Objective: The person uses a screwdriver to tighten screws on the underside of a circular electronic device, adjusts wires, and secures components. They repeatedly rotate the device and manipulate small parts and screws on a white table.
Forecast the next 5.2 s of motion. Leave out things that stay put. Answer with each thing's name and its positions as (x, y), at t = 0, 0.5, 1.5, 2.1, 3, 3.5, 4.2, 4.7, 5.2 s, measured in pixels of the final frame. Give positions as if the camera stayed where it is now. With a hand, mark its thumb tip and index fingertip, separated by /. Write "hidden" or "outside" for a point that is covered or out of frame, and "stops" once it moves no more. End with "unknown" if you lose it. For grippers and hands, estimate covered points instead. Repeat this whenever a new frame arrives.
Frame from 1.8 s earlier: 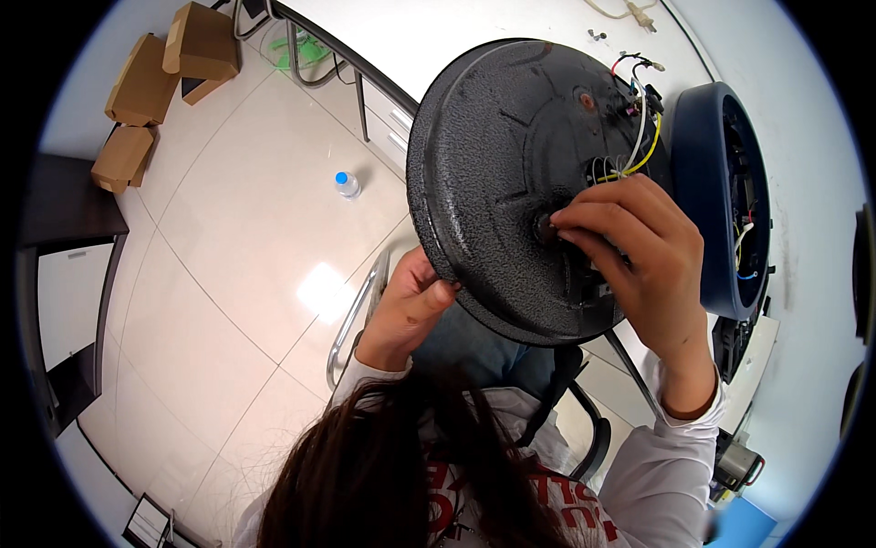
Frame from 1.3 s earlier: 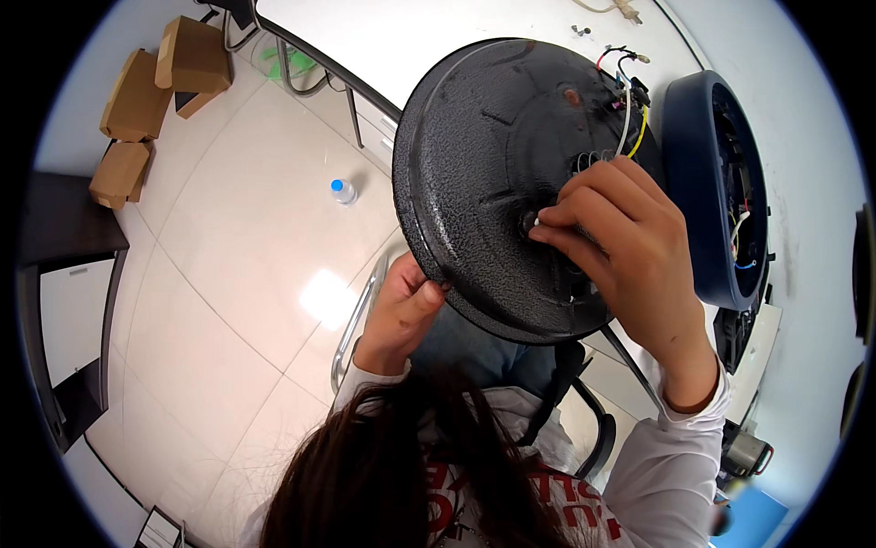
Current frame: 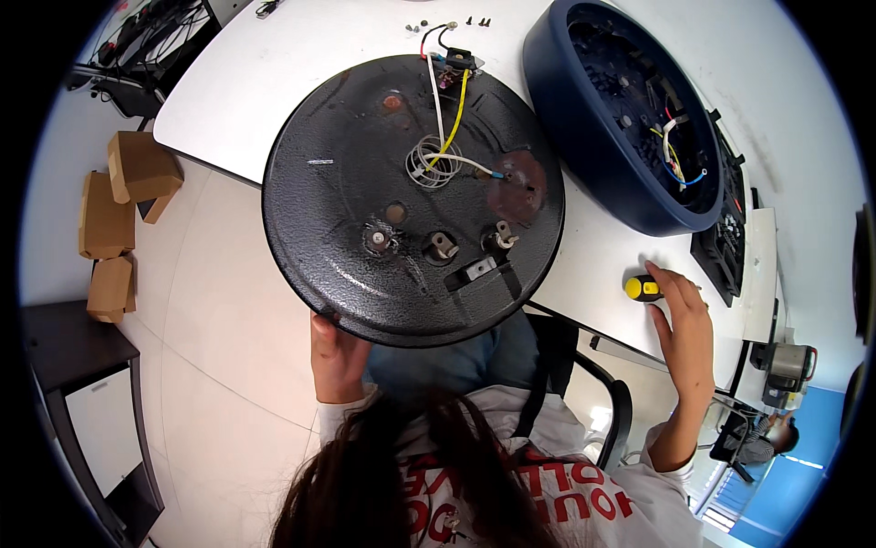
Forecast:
round black heating plate: (413, 199) (410, 201) (399, 202) (396, 205) (400, 205) (387, 217) stops
black and yellow screwdriver: (646, 288) (788, 312) (631, 201) (625, 204) (614, 227) (617, 191) (515, 221) (381, 195) (467, 60)
small silver screw: (378, 238) (394, 232) (414, 224) (408, 228) (363, 248) (370, 246) (348, 269) (341, 277) (361, 260)
left hand: (309, 323)/(334, 268) (321, 321)/(354, 266) (338, 313)/(372, 260) (312, 303)/(321, 249) (381, 251)/(375, 230) (383, 251)/(376, 235) (392, 251)/(380, 239) (392, 257)/(377, 247) (399, 247)/(383, 238)
right hand: (658, 310)/(655, 271) (820, 380)/(852, 293) (766, 299)/(763, 140) (764, 304)/(760, 142) (739, 317)/(760, 170) (760, 260)/(749, 115) (761, 364)/outside (614, 110)/outside unknown

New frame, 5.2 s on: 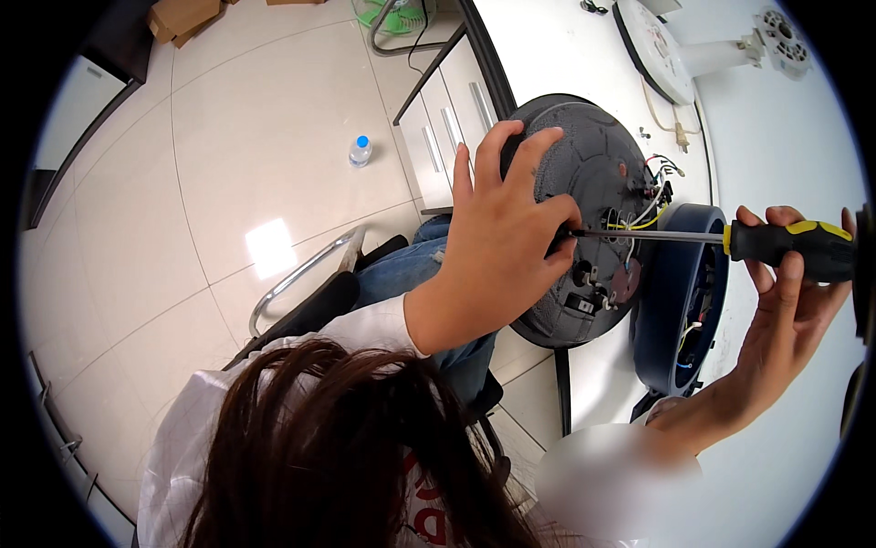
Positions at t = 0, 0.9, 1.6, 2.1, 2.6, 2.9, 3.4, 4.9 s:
round black heating plate: (578, 219) (573, 219) (564, 219) (561, 216) (560, 213) (559, 212) (559, 213) (560, 220)
black and yellow screwdriver: (735, 241) (721, 263) (724, 278) (715, 305) (725, 274) (726, 270) (723, 282) (724, 264)
small silver screw: (571, 233) (564, 234) (570, 234) (568, 232) (569, 222) (569, 224) (570, 227) (570, 201)
left hand: (557, 243)/(563, 230) (551, 238)/(569, 202) (466, 269)/(503, 237) (444, 249)/(501, 227) unknown

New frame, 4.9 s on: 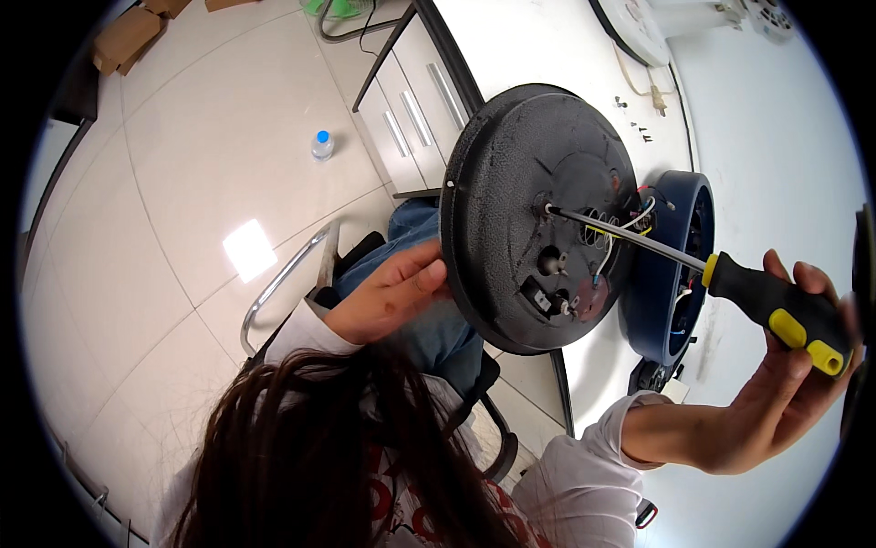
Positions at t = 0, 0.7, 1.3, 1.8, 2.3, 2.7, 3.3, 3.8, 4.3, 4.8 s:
round black heating plate: (538, 218) (544, 223) (542, 222) (540, 223) (536, 222) (525, 213) (515, 213) (458, 166) (644, 131) (703, 222)
black and yellow screwdriver: (716, 273) (737, 281) (760, 291) (811, 310) (662, 426) (619, 398) (599, 377) (607, 382) (620, 393) (620, 393)
small silver screw: (547, 208) (624, 226) (683, 270) (515, 200) (503, 195) (480, 179) (469, 175) (385, 123) (647, 30) (720, 181)
bundle of colored wires: (680, 296) (680, 296) (680, 296) (680, 296) (680, 296) (680, 296) (680, 296) (680, 296) (672, 292) (685, 328)
left hand: (438, 265)/(481, 250) (431, 265)/(468, 248) (428, 258)/(464, 236) (420, 255)/(458, 234) (384, 224)/(435, 204) (399, 189)/(435, 171) (424, 225)/(436, 190) (324, 189)/(354, 148) (609, 68)/(610, 44) (709, 188)/(699, 164)
right hand: (802, 362)/(841, 290) (809, 330)/(837, 264) (787, 274)/(830, 257) unknown

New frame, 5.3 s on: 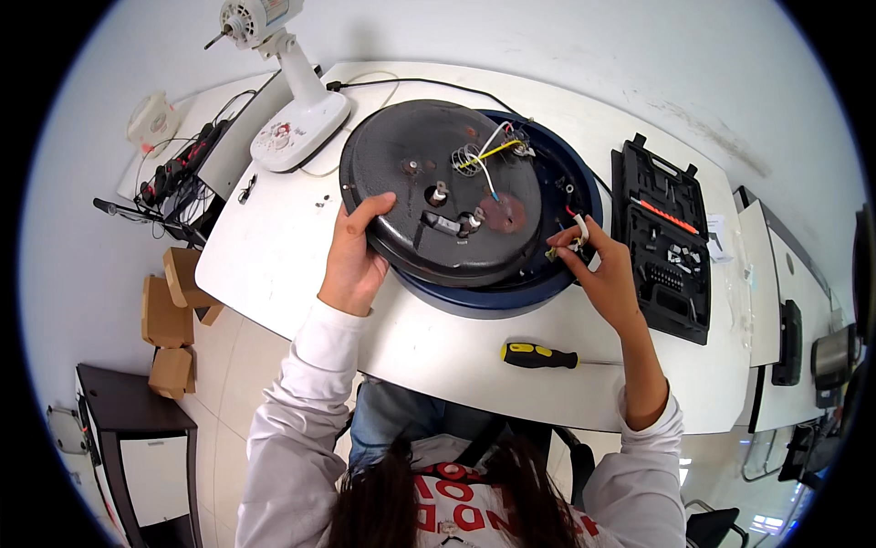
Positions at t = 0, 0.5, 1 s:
round black heating plate: (441, 192) (459, 195) (454, 191)
left hand: (387, 198)/(385, 180) (397, 195)/(408, 184) (375, 150)/(372, 138)

